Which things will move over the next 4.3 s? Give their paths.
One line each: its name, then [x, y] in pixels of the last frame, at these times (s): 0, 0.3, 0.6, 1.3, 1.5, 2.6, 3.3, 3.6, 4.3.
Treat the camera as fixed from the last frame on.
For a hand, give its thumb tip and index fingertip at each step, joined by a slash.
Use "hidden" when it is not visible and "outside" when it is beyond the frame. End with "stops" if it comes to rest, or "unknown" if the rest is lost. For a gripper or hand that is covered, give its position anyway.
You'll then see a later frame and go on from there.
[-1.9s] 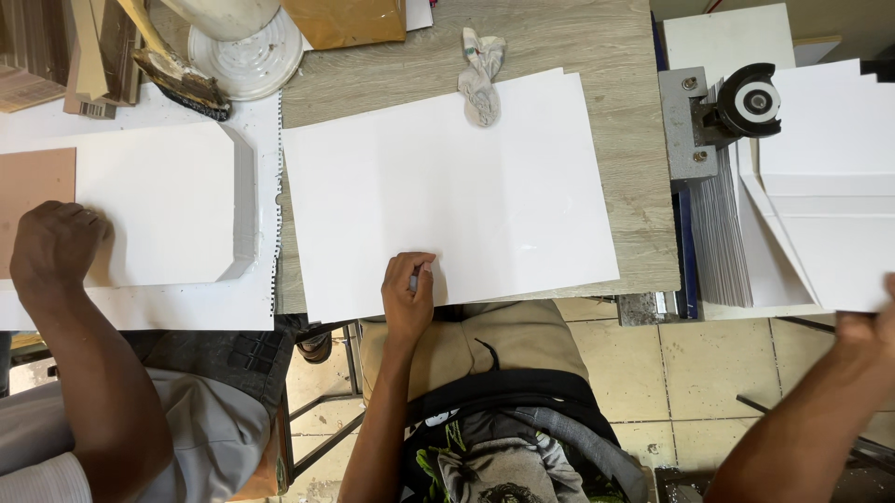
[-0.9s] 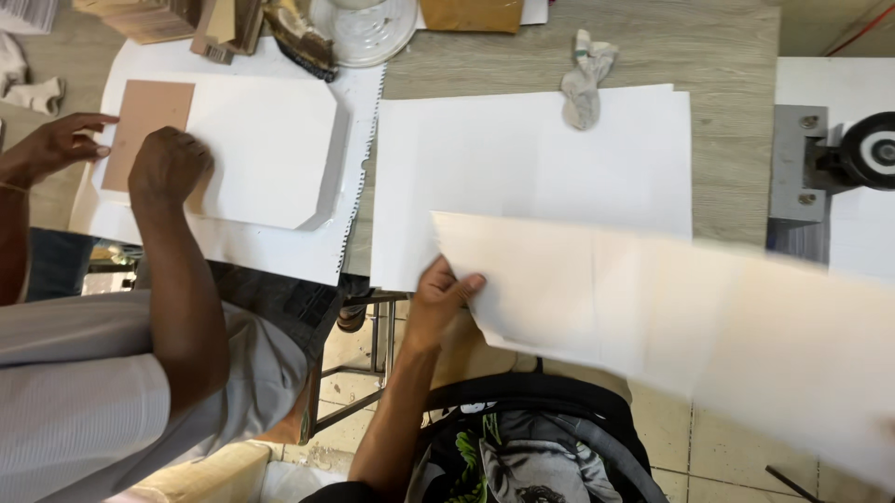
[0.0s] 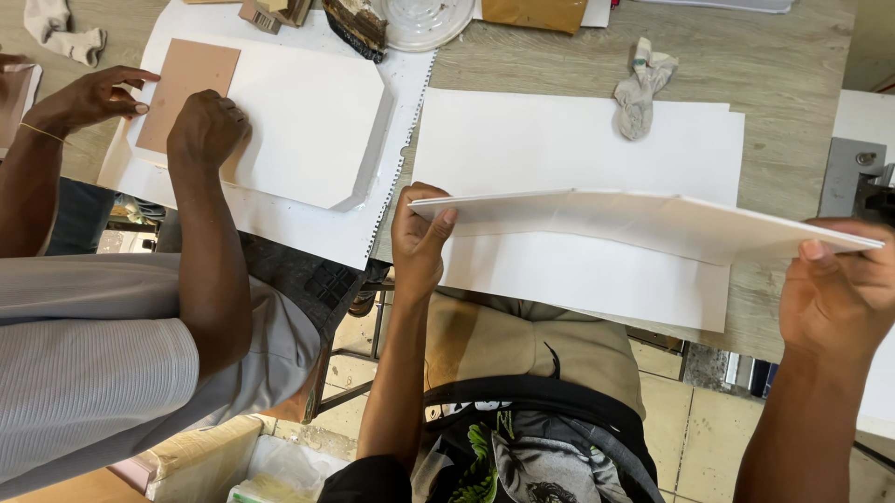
white hardback book cover with tan boards: [629, 224] [620, 225] [614, 211] [581, 262] [583, 277] [561, 280] [592, 291] [596, 234] [555, 230]
left hand: [453, 215]/[442, 209] [439, 218]/[441, 209] [447, 213]/[446, 191] [452, 203]/[437, 238] [456, 211]/[462, 233] [448, 266]/[457, 261] [441, 288]/[445, 280] [438, 248]/[441, 236] [411, 283]/[450, 254]
right hand: [810, 248]/[832, 237] [826, 238]/[847, 210] [795, 231]/[782, 257] [700, 264]/[696, 248] [699, 294]/[702, 257] [680, 346]/[672, 313] [724, 336]/[739, 313] [741, 276]/[763, 263] [723, 303]/[687, 269]

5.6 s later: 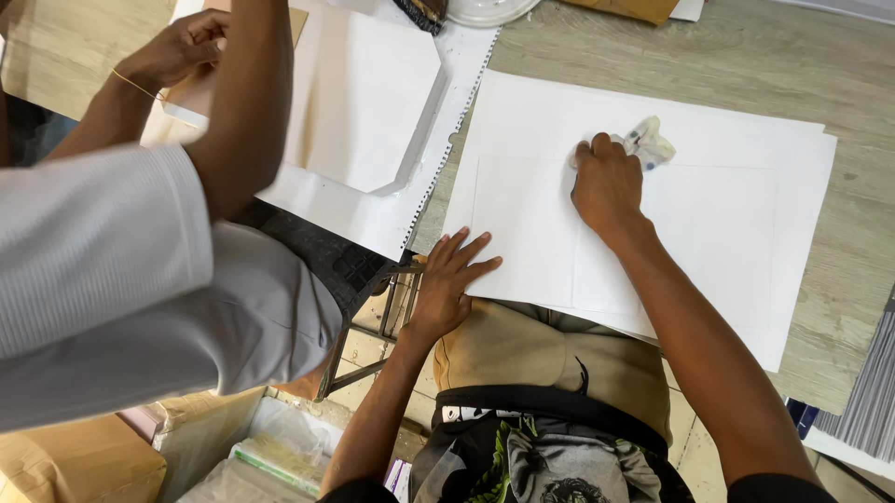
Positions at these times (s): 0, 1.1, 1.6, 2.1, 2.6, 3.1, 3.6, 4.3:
crumpled grey-white rag: [636, 147] [628, 287] [617, 170] [620, 365] [648, 299] [667, 180] [651, 167] [609, 360]
right hand: [590, 177]/[582, 159] [608, 284]/[605, 271] [615, 171]/[621, 167] [622, 355]/[617, 346] [636, 308]/[636, 301] [635, 188]/[636, 181] [593, 196]/[583, 179] [600, 388]/[577, 369]

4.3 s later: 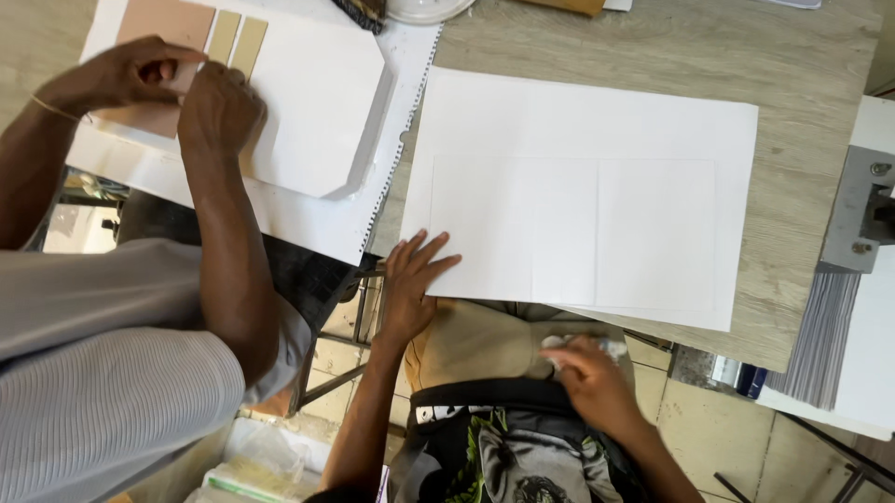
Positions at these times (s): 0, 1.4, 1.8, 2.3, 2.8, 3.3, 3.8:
white hardback book cover with tan boards: [568, 233] [623, 262] [631, 244] [587, 311] [567, 305] [566, 282] [616, 289]
crumpled grey-white rag: [576, 349] [766, 173] stops
left hand: [426, 310]/[458, 268] [449, 259]/[442, 238] [455, 246]/[443, 240] [479, 271]/[458, 250] [477, 341]/[459, 367] [480, 319]/[469, 286] [475, 316]/[471, 291]
right hand: [570, 377]/[547, 362] [750, 299]/[788, 272] [748, 293]/[797, 260] [708, 329]/[711, 310] [687, 331]/[687, 314] [685, 343]/[689, 314] [745, 331]/[744, 326]

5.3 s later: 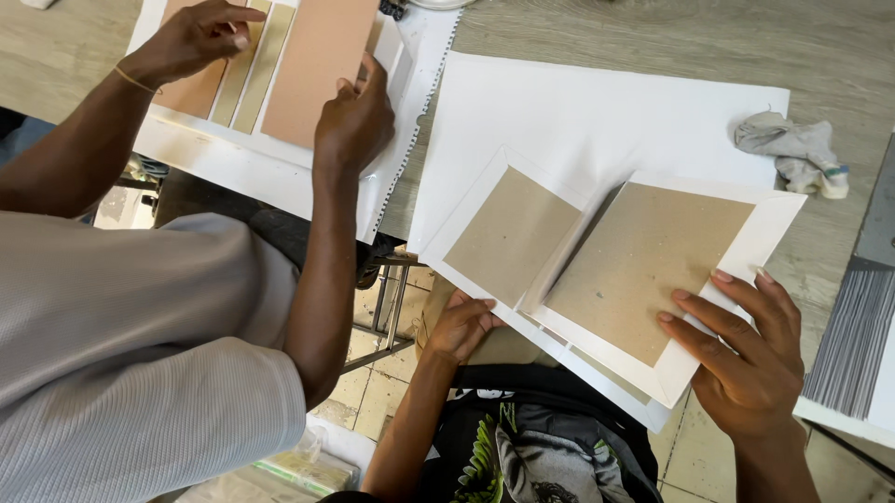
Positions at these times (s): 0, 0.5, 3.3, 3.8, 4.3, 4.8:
white hardback book cover with tan boards: [594, 251] [589, 271] outside outside outside outside
white book cover with tan boards and pink spine strip: [552, 335] [538, 323] hidden outside outside hidden
left hand: [494, 308]/[499, 287] [488, 294]/[495, 281] [535, 247]/[546, 239] stops
right hand: [727, 332]/[664, 327] [710, 380]/[676, 373] outside unknown

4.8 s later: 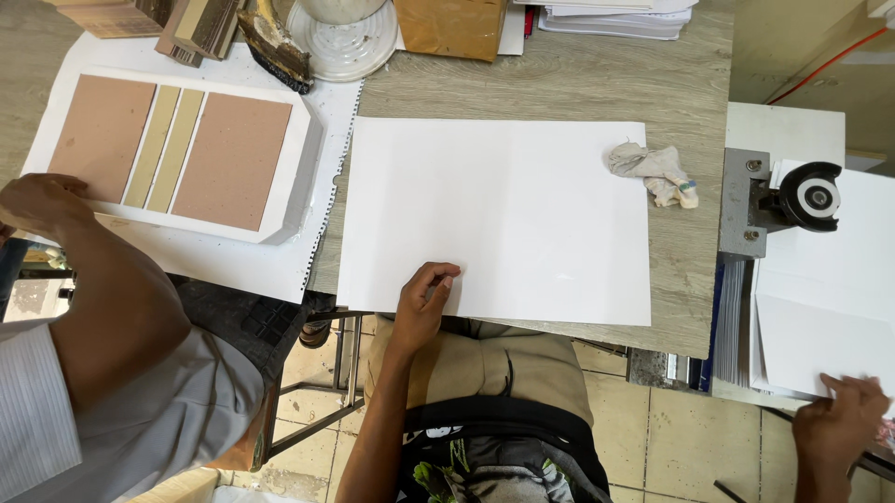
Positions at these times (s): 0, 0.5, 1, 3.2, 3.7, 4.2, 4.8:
white hardback book cover with tan boards: [828, 291] [829, 288] [817, 279] hidden [744, 303] stops
white cover sheet with pink boards: [165, 149] [165, 149] [165, 149] [165, 149] [165, 149] [504, 194] [463, 240]
left hand: [448, 286]/[460, 279] [449, 286]/[461, 281] [449, 287]/[460, 281] [449, 287]/[464, 280] [466, 206]/[502, 217] [451, 234]/[449, 244] [420, 307]/[418, 296]
right hand: [835, 410]/[830, 380] [776, 333]/[825, 326] [753, 291]/[802, 296] unknown

